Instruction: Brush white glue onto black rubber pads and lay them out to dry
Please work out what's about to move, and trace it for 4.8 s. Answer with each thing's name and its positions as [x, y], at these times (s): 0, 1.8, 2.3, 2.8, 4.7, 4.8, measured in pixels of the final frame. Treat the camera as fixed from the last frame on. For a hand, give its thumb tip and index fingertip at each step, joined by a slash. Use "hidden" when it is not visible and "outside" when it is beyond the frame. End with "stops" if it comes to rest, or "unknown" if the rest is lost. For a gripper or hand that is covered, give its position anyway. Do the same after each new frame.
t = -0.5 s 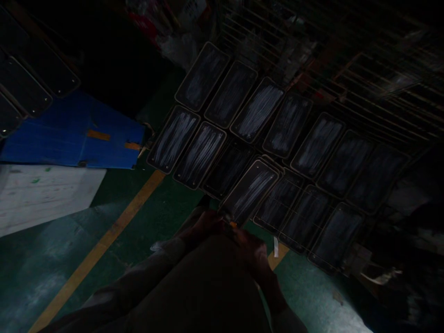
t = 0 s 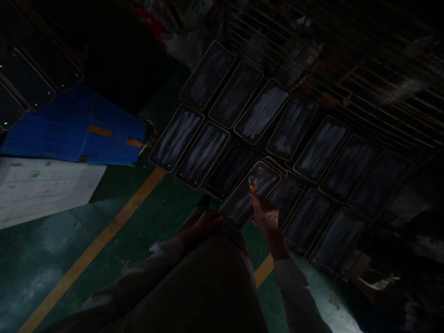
orange-handled glue brush: [255, 196] [254, 227] [271, 225] [304, 228] [262, 208] [255, 216]
black rubber pad: [249, 194] [251, 194] [251, 195] [251, 197] [228, 173] [228, 173]
left hand: [224, 217]/[221, 220] [224, 216]/[222, 220] [224, 218]/[221, 219] [221, 213]/[223, 204] [228, 215]/[226, 216] [228, 215]/[226, 216]
right hand: [254, 202]/[250, 195] [254, 232]/[250, 225] [273, 229]/[267, 222] [311, 238]/[305, 232] [262, 216]/[257, 208] [255, 228]/[249, 219]

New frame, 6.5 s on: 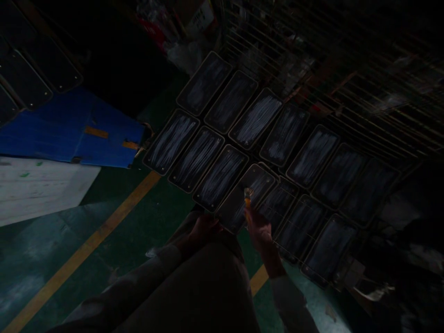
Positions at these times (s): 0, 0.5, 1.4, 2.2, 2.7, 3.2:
orange-handled glue brush: [248, 204] [241, 212] [234, 224] [268, 180] [239, 216] [235, 237]
right hand: [249, 216]/[243, 209] [250, 213]/[244, 209] [237, 228]/[232, 223] [277, 180]/[273, 180] [239, 225]/[234, 219] [238, 244]/[233, 238]

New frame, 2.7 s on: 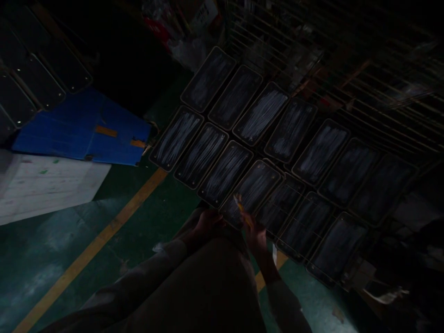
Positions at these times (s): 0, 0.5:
orange-handled glue brush: [243, 212] [239, 232]
right hand: [243, 220]/[239, 215] [242, 239]/[236, 234]

